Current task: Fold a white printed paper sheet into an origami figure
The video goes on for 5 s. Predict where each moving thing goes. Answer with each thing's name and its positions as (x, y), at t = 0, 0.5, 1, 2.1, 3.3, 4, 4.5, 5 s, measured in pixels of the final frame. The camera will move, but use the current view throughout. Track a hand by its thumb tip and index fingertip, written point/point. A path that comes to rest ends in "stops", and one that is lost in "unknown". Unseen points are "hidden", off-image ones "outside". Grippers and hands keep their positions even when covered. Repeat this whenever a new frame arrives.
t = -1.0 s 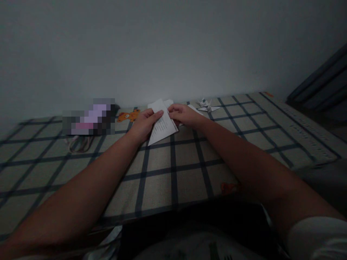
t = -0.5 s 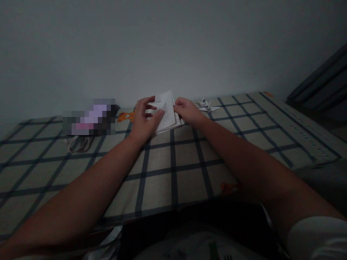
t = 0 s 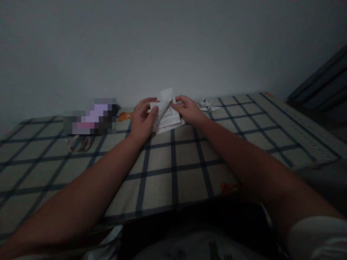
folded white printed paper sheet: (166, 113) (168, 117) (168, 121) (169, 134) (168, 138) (160, 131) (152, 123) (156, 127)
left hand: (159, 110)/(158, 103) (155, 110)/(148, 99) (158, 113)/(163, 110) (166, 114)/(164, 115) (166, 115)/(162, 117) unknown
right hand: (170, 105)/(173, 104) (173, 108)/(175, 108) (172, 112)/(174, 112) (169, 114)/(171, 115) (170, 117)/(171, 121) (170, 118)/(174, 121) (171, 117)/(173, 121) (174, 105)/(176, 110)

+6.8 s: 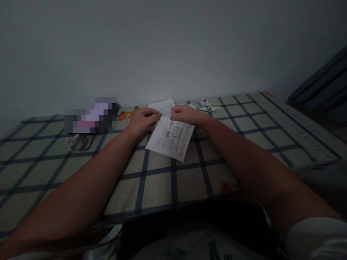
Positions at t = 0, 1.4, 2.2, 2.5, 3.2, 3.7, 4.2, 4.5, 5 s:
folded white printed paper sheet: (171, 137) (172, 141) (151, 130) (148, 128) (154, 132) (167, 135) (167, 119) (172, 119) (170, 120)
left hand: (161, 116)/(161, 117) (166, 121)/(163, 123) (145, 106)/(142, 112) (140, 107)/(138, 111) (151, 110)/(150, 113) (160, 110)/(160, 114) (165, 113)/(167, 110) (167, 117)/(168, 113) (168, 119)/(169, 107)
right hand: (171, 120)/(176, 119) (168, 120)/(170, 123) (169, 120)/(172, 123) (170, 119)/(174, 122) (172, 112)/(175, 114) (168, 117)/(170, 118) (173, 102)/(178, 106) (173, 103)/(179, 105) (178, 100)/(172, 96)

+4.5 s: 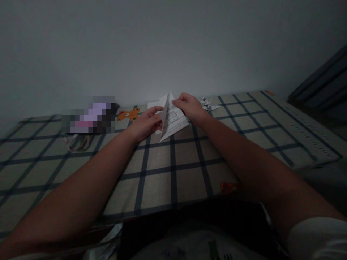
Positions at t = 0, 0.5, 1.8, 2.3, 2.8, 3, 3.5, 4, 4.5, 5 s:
folded white printed paper sheet: (171, 118) (169, 119) (164, 131) (164, 133) (160, 137) (164, 138) (161, 138) (161, 138) (162, 132) (168, 126)
left hand: (166, 116)/(167, 112) (167, 118)/(168, 106) (164, 114)/(163, 113) (163, 109)/(165, 114) (162, 116)/(161, 119) (165, 118)/(164, 121) (164, 119)/(164, 121) (163, 117)/(163, 120) (156, 121)/(165, 114) (155, 104)/(166, 110)
right hand: (172, 102)/(179, 104) (178, 98)/(171, 94) (167, 111)/(167, 112) (165, 112)/(166, 113) (165, 115)/(165, 117) (168, 116)/(168, 118) (167, 118)/(167, 120) (166, 116)/(164, 116) (168, 112)/(167, 112) (169, 106)/(169, 106)

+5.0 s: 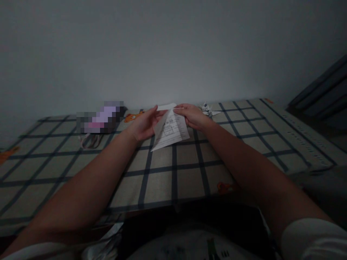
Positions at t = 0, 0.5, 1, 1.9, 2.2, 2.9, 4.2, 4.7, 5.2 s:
left hand: (161, 109)/(170, 114) (167, 115)/(167, 117) stops
right hand: (173, 111)/(173, 111) (168, 115)/(168, 114) stops

